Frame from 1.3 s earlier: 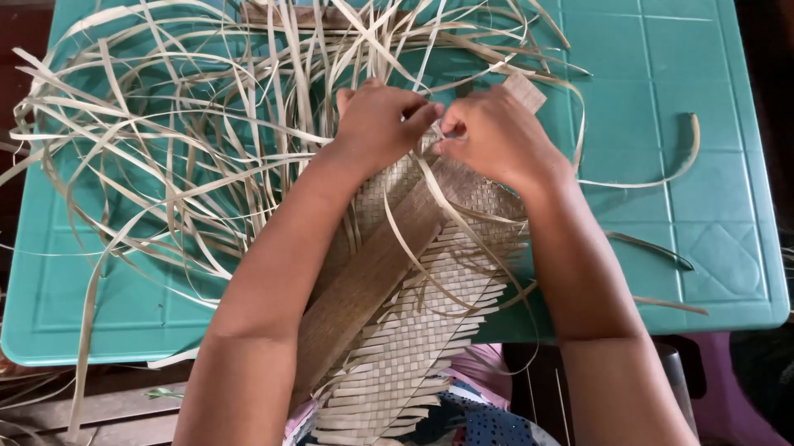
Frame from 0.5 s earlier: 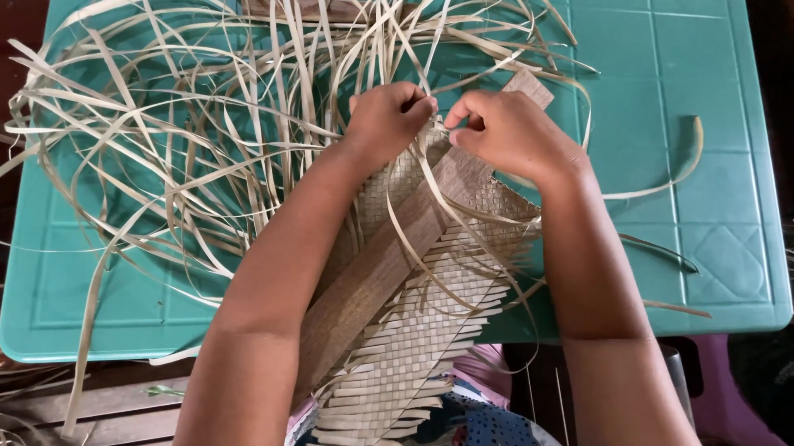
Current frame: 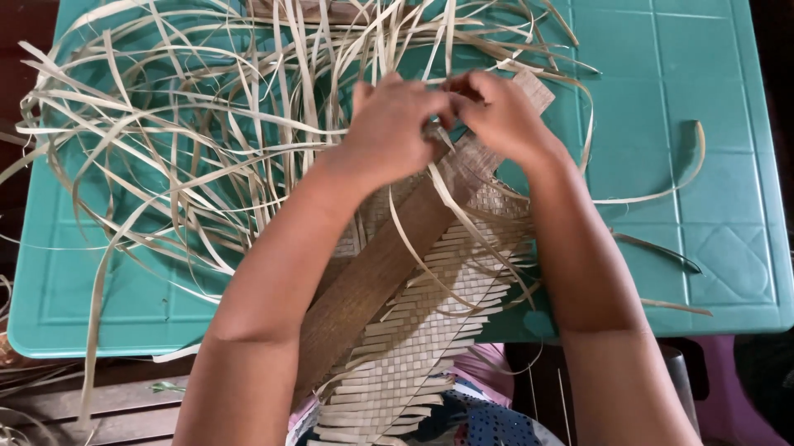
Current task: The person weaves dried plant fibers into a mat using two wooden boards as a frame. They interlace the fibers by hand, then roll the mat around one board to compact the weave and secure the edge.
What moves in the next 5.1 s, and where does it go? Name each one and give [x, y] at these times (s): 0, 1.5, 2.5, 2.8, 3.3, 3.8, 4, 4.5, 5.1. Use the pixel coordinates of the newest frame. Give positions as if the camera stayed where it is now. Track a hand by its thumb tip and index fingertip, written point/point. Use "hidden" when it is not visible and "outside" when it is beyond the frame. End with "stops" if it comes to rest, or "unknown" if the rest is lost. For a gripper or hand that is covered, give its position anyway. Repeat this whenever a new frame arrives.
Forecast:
woven fiber mat with loose strands: [409, 254] [404, 249] [402, 250] [389, 257] [361, 283] [389, 214] [388, 188] [306, 252] [299, 218]
pale wooden board: [395, 248] [395, 248] [395, 248] [395, 248] [359, 297] [360, 296] [328, 281] [159, 309] hidden
orange-brown wooden board: hidden hidden hidden hidden hidden hidden hidden [225, 329] [298, 300]
narrow green tie strip: hidden hidden hidden hidden hidden hidden [208, 278] [191, 330] [212, 339]
wide green tie strip: hidden hidden hidden hidden [480, 160] [500, 188] [483, 160] hidden hidden
left hand: [438, 153]/[453, 127] [424, 132]/[424, 136] [419, 146]/[421, 142] [420, 133]/[431, 87] [303, 432]/[278, 338] [312, 362]/[298, 281] [314, 337]/[295, 251] [99, 393]/[212, 284] [160, 337]/[219, 285]
right hand: [451, 97]/[443, 94] [437, 119]/[447, 130] [437, 124]/[442, 131] [459, 111]/[453, 96] [442, 267]/[429, 245] [357, 348]/[332, 307] [321, 427]/[299, 390] [188, 388]/[188, 361] [191, 375]/[195, 359]

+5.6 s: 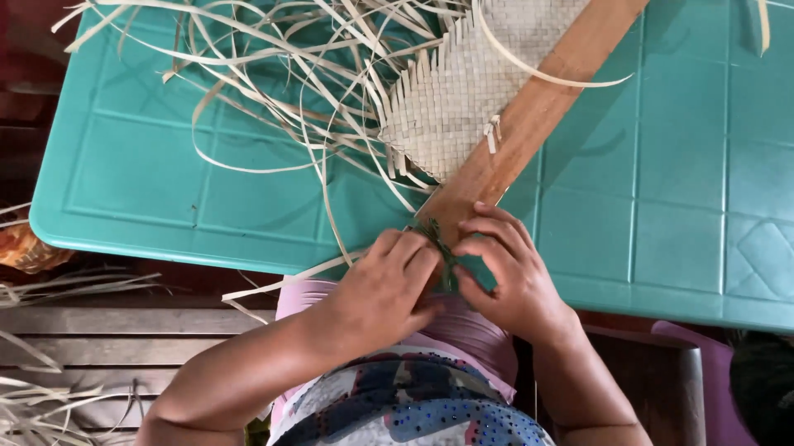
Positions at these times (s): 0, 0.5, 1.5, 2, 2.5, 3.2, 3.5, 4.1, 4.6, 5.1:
woven fiber mat with loose strands: [465, 87] [465, 87] [465, 87] [465, 87] [477, 88] [466, 65] [526, 44] stops
orange-brown wooden board: [521, 134] [521, 135] [523, 133] [519, 142] [521, 138] [482, 132] [556, 109] stops
narrow green tie strip: [440, 250] [439, 244] [447, 274] [437, 235] [590, 233] outside stops
wide green tie strip: hidden hidden hidden hidden hidden [670, 18] outside outside outside outside
left hand: [444, 297]/[440, 264] [429, 276]/[442, 272] [405, 247]/[427, 244] [383, 199]/[383, 195] [438, 286]/[465, 221] [373, 267]/[388, 177] [561, 160]/[557, 100] [626, 7]/outside outside outside
right hand: [450, 265]/[453, 250] [458, 256]/[458, 256] [443, 250]/[450, 249] [484, 278]/[484, 282] [708, 217]/[712, 219] [707, 57]/[713, 36] [686, 10]/outside [662, 15]/[668, 9] [654, 2]/outside outside

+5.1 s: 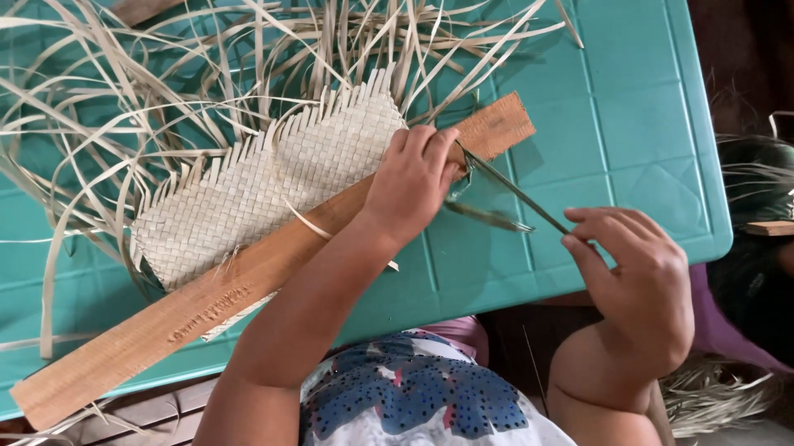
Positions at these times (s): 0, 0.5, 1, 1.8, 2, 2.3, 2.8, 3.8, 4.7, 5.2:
woven fiber mat with loose strands: [267, 183] [267, 183] [267, 183] [267, 183] [267, 183] [267, 183] [266, 190] [246, 204] [275, 209] [280, 209]
orange-brown wooden board: [275, 256] [275, 256] [275, 256] [275, 256] [275, 256] [275, 256] [270, 268] [212, 303] [274, 347] [255, 351]
wide green tie strip: [484, 180] [477, 194] [472, 186] [473, 178] [484, 161] [480, 183] [532, 172] [541, 233] stops
left hand: [456, 164]/[453, 128] [447, 164]/[449, 160] [443, 161]/[445, 158] [452, 171]/[439, 160] [433, 145]/[431, 132] [432, 163]/[442, 114] [430, 223]/[437, 204] [90, 173]/[70, 150] [268, 289]/[272, 271] [274, 294]/[252, 237]
right hand: [569, 235]/[574, 239] [480, 169]/[485, 160] [483, 155]/[479, 146] [498, 176]/[505, 172] [513, 182]/[515, 170] [507, 212]/[493, 178] [590, 178]/[591, 176] [356, 247]/[339, 189] [428, 295]/[393, 244] [417, 245]/[414, 202]

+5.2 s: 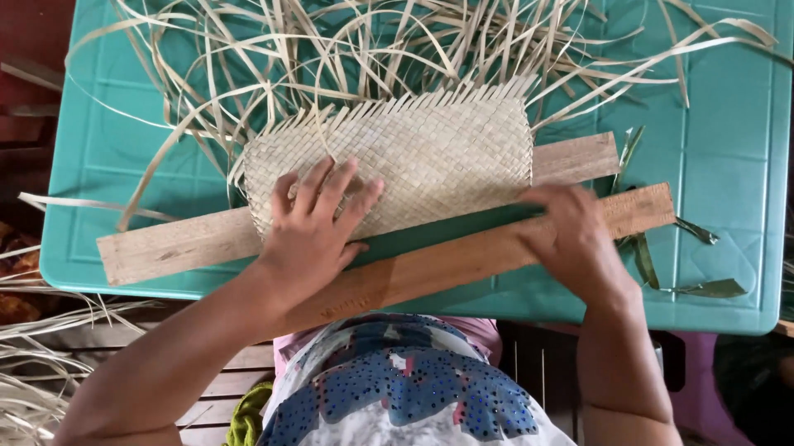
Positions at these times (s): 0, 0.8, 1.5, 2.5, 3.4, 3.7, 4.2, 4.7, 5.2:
woven fiber mat with loose strands: [395, 167] [405, 178] [426, 272] [428, 282] [412, 279] [412, 279] [424, 249] [419, 234] [413, 244]
pale wooden board: [366, 207] [366, 207] [361, 208] [371, 225] [400, 239] [398, 289] [410, 288] [407, 255] [408, 263]
orange-brown wooden board: [419, 271] [600, 203] [600, 203] [600, 203] [600, 203] [600, 203] [600, 203] [471, 306] [428, 319]
left hand: [362, 245]/[378, 183] [287, 232]/[221, 191] [345, 244]/[343, 185] [352, 262]/[357, 215] [313, 300]/[316, 251] [330, 343]/[341, 291] [338, 321]/[357, 281] [316, 304]/[336, 302] [308, 317]/[321, 322]
right hand: [509, 236]/[519, 196] [537, 189]/[530, 147] [553, 260]/[520, 261] [565, 282]/[514, 254] [566, 267]/[570, 256] [563, 293]/[564, 279] [532, 323]/[513, 275] [532, 323]/[523, 264] [534, 319]/[520, 263]

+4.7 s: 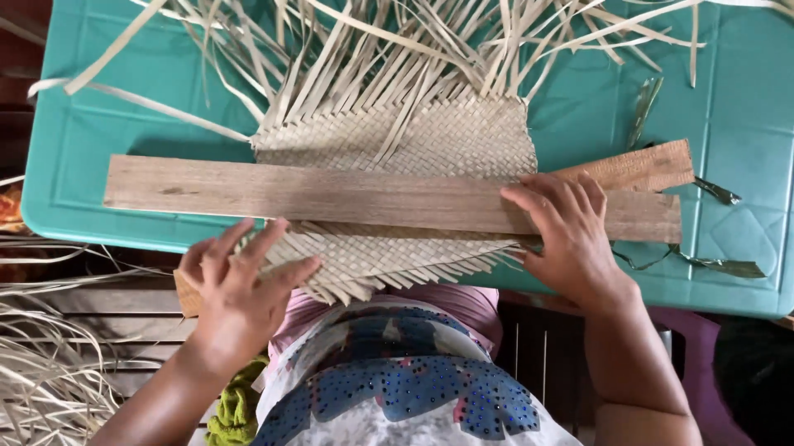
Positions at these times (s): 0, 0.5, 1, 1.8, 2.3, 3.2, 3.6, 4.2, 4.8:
woven fiber mat with loose strands: [397, 173] [389, 184] [385, 182] [391, 172] [386, 200] [374, 177] [375, 184] [373, 185] [381, 184]
pale wooden board: [391, 199] [393, 208] [375, 205] [305, 273] [378, 320] [376, 225] [371, 230] [371, 233] [389, 235]
orange-brown wooden board: [434, 230] [410, 248] [414, 240] [641, 95] stops
left hand: [299, 257]/[313, 251] [297, 273]/[307, 274] [310, 300]/[310, 274] [305, 347]/[267, 350] [363, 298]/[366, 254] [343, 260]/[344, 243] [368, 282]/[373, 240] [357, 275]/[376, 237] [327, 271]/[369, 230]
right hand: [526, 252]/[510, 192] [527, 248]/[507, 191] [524, 270]/[503, 186] [549, 281]/[540, 202] [533, 334]/[540, 265] [519, 242]/[574, 215] [508, 244]/[530, 174] [512, 228]/[503, 203] [531, 224]/[528, 200]

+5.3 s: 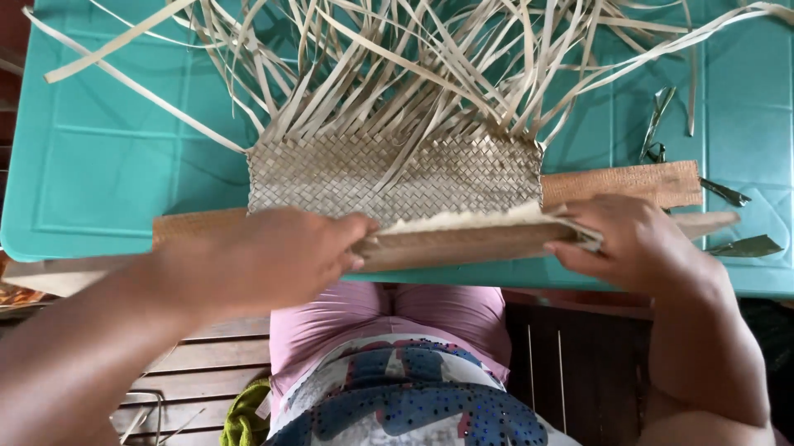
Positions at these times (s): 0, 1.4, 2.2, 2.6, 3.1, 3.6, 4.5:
woven fiber mat with loose strands: [397, 192] [406, 159] [401, 159] [396, 161] [397, 157] [401, 158] [399, 170]
pale wooden board: [378, 251] [380, 210] [387, 212] [384, 220] [385, 218] [390, 218] [379, 229]
left hand: [354, 260]/[353, 248] [360, 199]/[350, 170] [356, 207]/[371, 178] [354, 268]/[365, 183] [364, 266]/[366, 178] [364, 264]/[369, 180] [347, 390]/[376, 340]
right hand: [556, 248]/[568, 240] [533, 185]/[541, 163] [494, 260]/[499, 195] [497, 233]/[507, 186] [502, 230]/[509, 193] [501, 233]/[511, 193] [527, 253]/[573, 178]

